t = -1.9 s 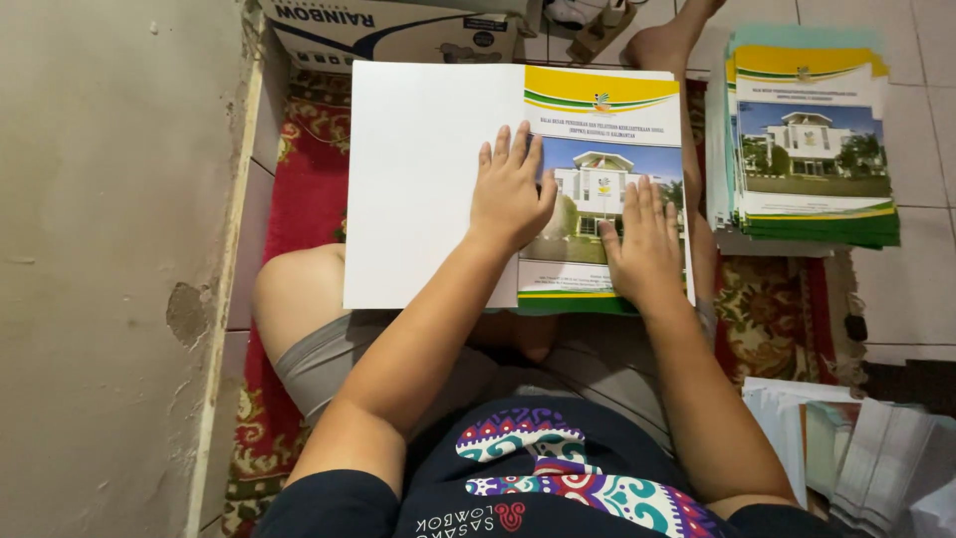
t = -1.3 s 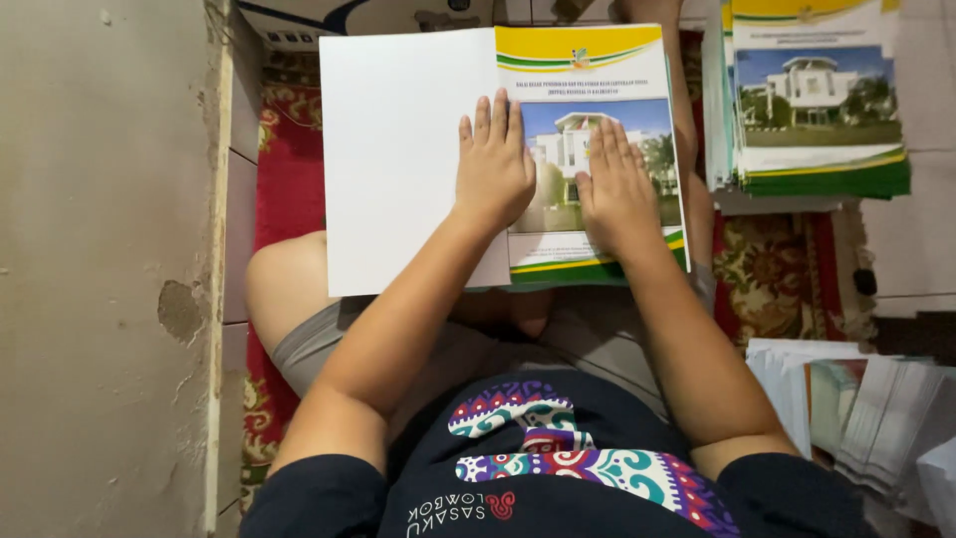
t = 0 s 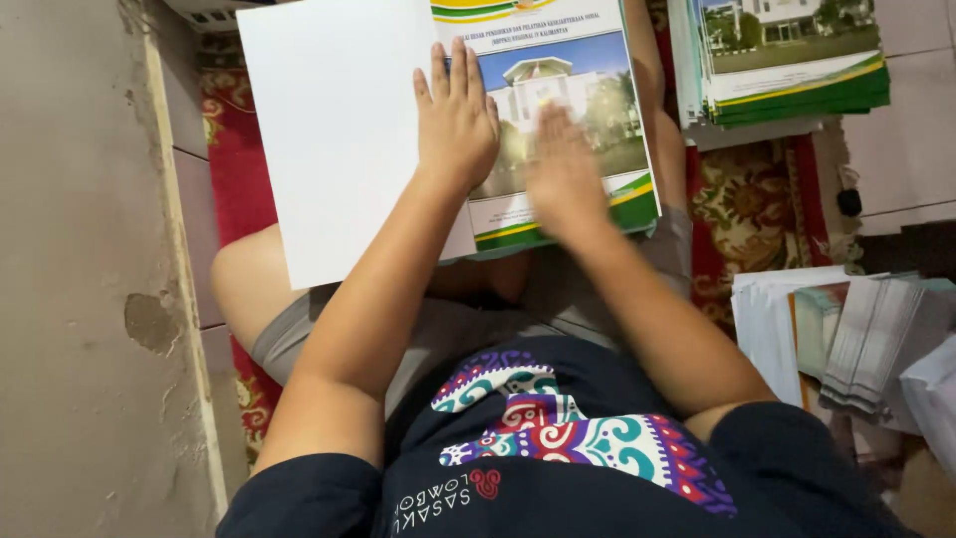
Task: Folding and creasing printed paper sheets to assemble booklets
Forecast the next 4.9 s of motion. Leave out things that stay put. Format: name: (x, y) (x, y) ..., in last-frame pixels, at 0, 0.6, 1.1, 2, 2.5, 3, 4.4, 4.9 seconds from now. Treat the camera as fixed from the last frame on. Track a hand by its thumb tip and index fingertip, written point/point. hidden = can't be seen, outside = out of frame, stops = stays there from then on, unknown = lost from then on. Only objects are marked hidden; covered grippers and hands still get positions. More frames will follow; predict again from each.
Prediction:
left hand: (491, 98)/(470, 49) (492, 102)/(472, 55) (502, 92)/(471, 45) (496, 84)/(470, 39) (497, 68)/(469, 22) outside (529, 173)/(490, 113) (526, 168)/(483, 111)
right hand: (526, 161)/(544, 110) (548, 13)/outside (544, 87)/(559, 33) (497, 34)/outside (550, 115)/(570, 59) (551, 117)/(568, 63) (632, 136)/(648, 102) (637, 148)/(646, 138)

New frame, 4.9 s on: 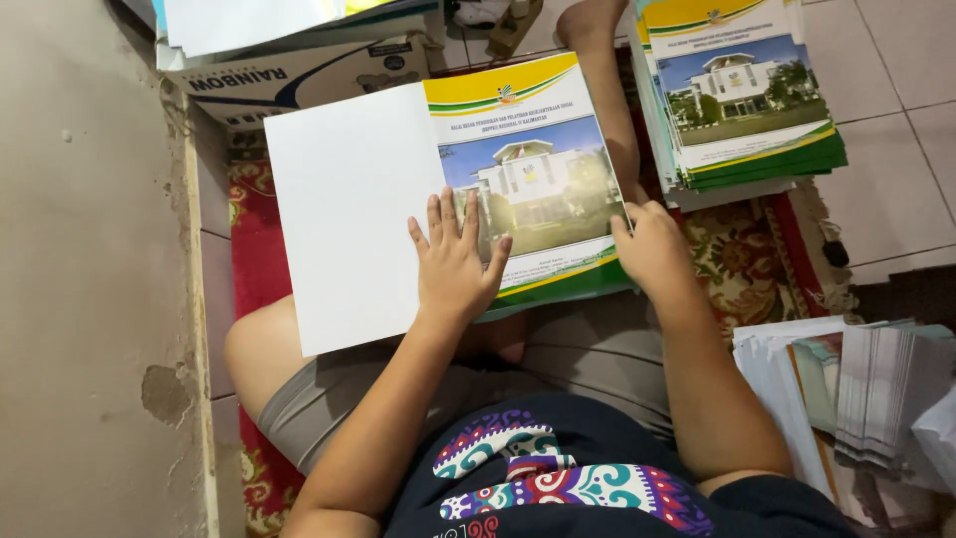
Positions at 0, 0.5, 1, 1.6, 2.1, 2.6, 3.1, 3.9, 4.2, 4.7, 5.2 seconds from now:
yellow-green printed folded cover sheet: (530, 184) (531, 187) (510, 171) (443, 198) stops
left hand: (513, 241)/(473, 194) (494, 250)/(477, 196) (489, 247)/(461, 194) (177, 253)/(234, 189) (442, 206)/(418, 168) (435, 206)/(416, 164) (437, 204)/(416, 166) (430, 214)/(413, 169) (429, 206)/(412, 168) (434, 205)/(411, 167) (488, 231)/(487, 195)
right hand: (615, 218)/(624, 208) (610, 217)/(628, 190) (647, 190)/(584, 162) (450, 269)/(443, 224) (472, 264)/(451, 219) (417, 136)/(416, 91) (443, 202)/(436, 153) (458, 239)/(452, 194) (424, 149)/(425, 105) (538, 178)/(538, 140) (548, 187)/(548, 153)

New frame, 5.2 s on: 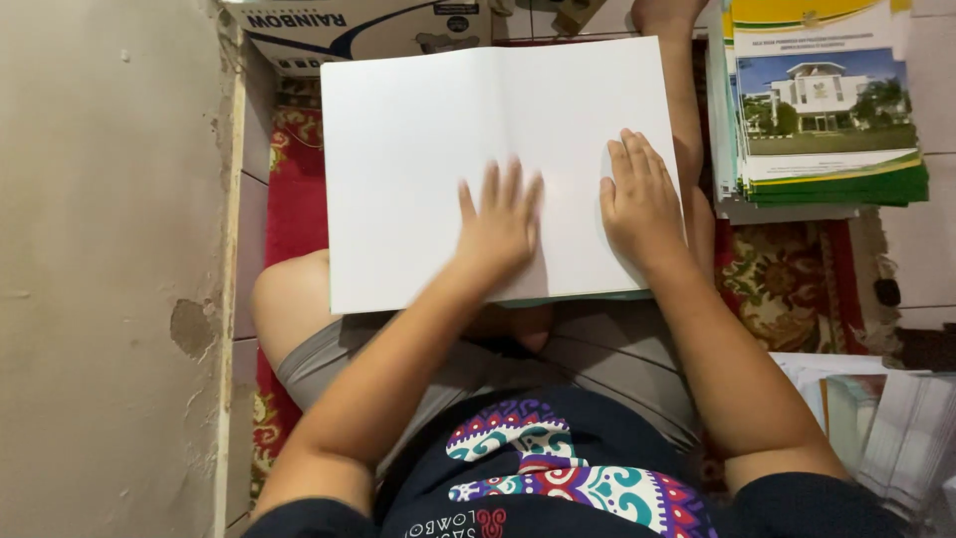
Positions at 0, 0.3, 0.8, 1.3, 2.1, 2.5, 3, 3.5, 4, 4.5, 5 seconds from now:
yellow-green printed folded cover sheet: (825, 94) (825, 94) (825, 94) (825, 94) (825, 94) (825, 94) (825, 94) (825, 94) (832, 124) (826, 106) (650, 164)
left hand: (535, 219)/(538, 180) (526, 69)/(508, 29) (529, 248)/(525, 194) (523, 254)/(517, 200) (546, 228)/(522, 198) (574, 129)/(555, 100) (568, 129)/(551, 106) (566, 130)/(547, 105) (562, 129)/(545, 110) (543, 119)/(552, 102) (513, 170)/(515, 133)
right hand: (605, 182)/(611, 145) (611, 174)/(615, 137) (610, 178)/(612, 142) (488, 98)/(481, 55) (631, 275)/(630, 236) (684, 278)/(719, 242) (685, 306)/(702, 242) (754, 187)/(786, 169) (756, 185)/(768, 178) (758, 116)/(749, 128) (754, 209)/(772, 181)

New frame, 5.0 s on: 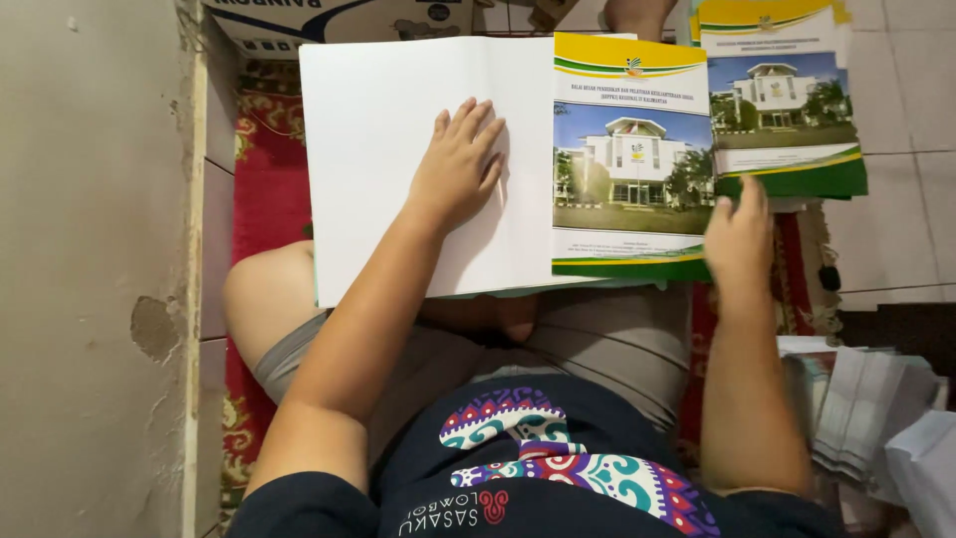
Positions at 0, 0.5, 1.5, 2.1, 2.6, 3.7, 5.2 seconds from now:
yellow-green printed folded cover sheet: (632, 158) (593, 154) (576, 158) stops
left hand: (502, 161)/(504, 125) (495, 150)/(493, 114) (498, 150)/(495, 109) (567, 330)/(578, 271) (531, 146)/(509, 104) (527, 149)/(507, 104) (540, 125)/(521, 80)
right hand: (726, 203)/(742, 177) (688, 185)/(683, 154) (583, 183)/(588, 140) (583, 170)/(585, 137) (582, 183)/(582, 146) (624, 67)/(644, 20) (614, 131)/(641, 98)

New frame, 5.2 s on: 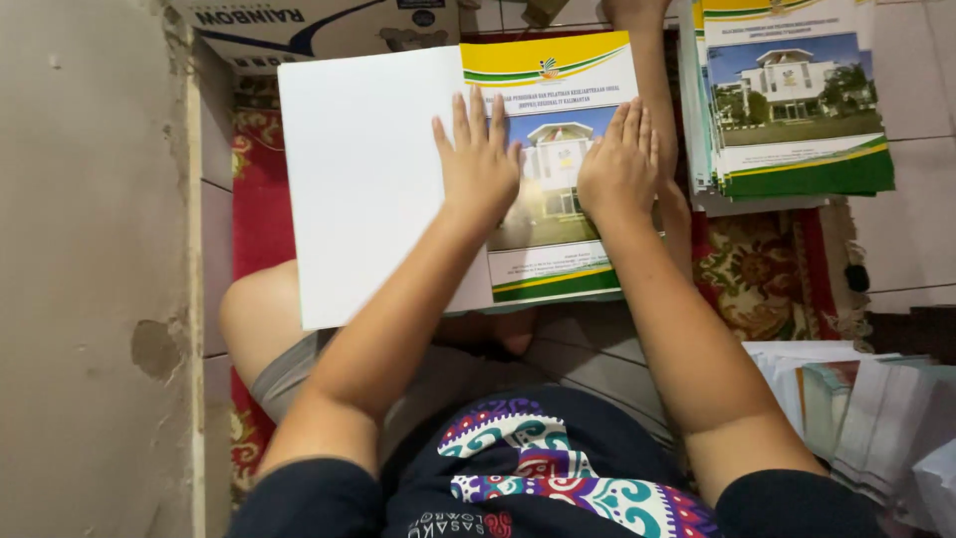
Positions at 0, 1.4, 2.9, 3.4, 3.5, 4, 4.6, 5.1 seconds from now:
left hand: (519, 139)/(498, 94) (505, 156)/(480, 111) (534, 117)/(516, 70) (561, 209)/(554, 164) (558, 145)/(553, 105) (521, 92)/(499, 45) (491, 165)/(485, 121) (486, 159)/(474, 119)
right hand: (599, 140)/(626, 102) (609, 197)/(641, 151) (606, 152)/(642, 111) (604, 157)/(642, 117) (603, 159)/(643, 117) (604, 149)/(640, 109) (493, 137)/(490, 97) (681, 152)/(695, 125)

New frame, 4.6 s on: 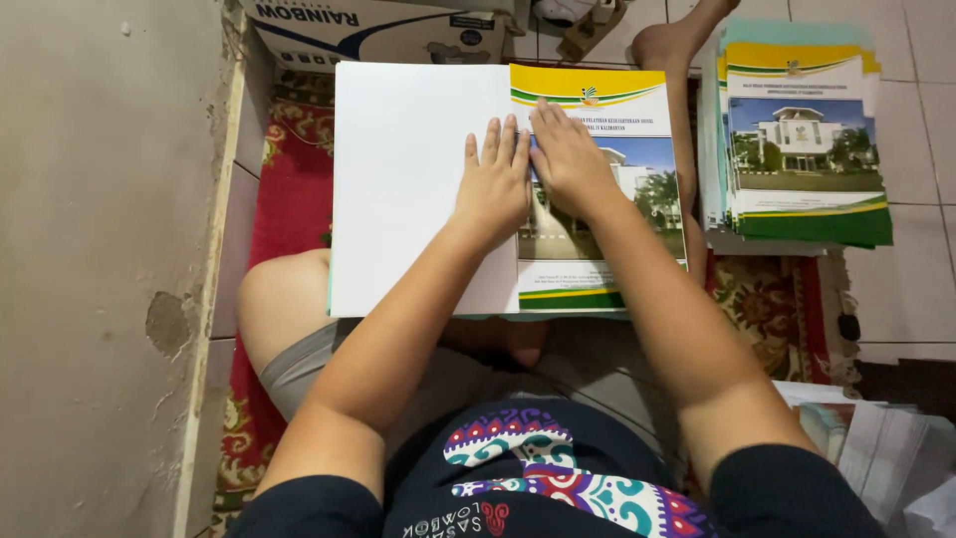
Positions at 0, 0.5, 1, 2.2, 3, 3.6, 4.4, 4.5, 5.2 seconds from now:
yellow-green printed folded cover sheet: (597, 188) (597, 188) (595, 189) (618, 157) (512, 186) stops
left hand: (528, 176)/(525, 135) (527, 169)/(518, 130) (524, 251)/(517, 190) (516, 244)/(513, 192) (397, 190)/(332, 120) (512, 189)/(504, 146) (503, 192)/(491, 150) (501, 193)/(493, 149) (524, 223)/(514, 172)
right hand: (531, 151)/(532, 113) (707, 187)/(721, 164) (672, 241)/(682, 218) (726, 196)/(696, 169) (509, 245)/(504, 204) (535, 230)/(520, 194) (513, 230)/(509, 181) (506, 191)/(502, 146) (563, 173)/(578, 136)

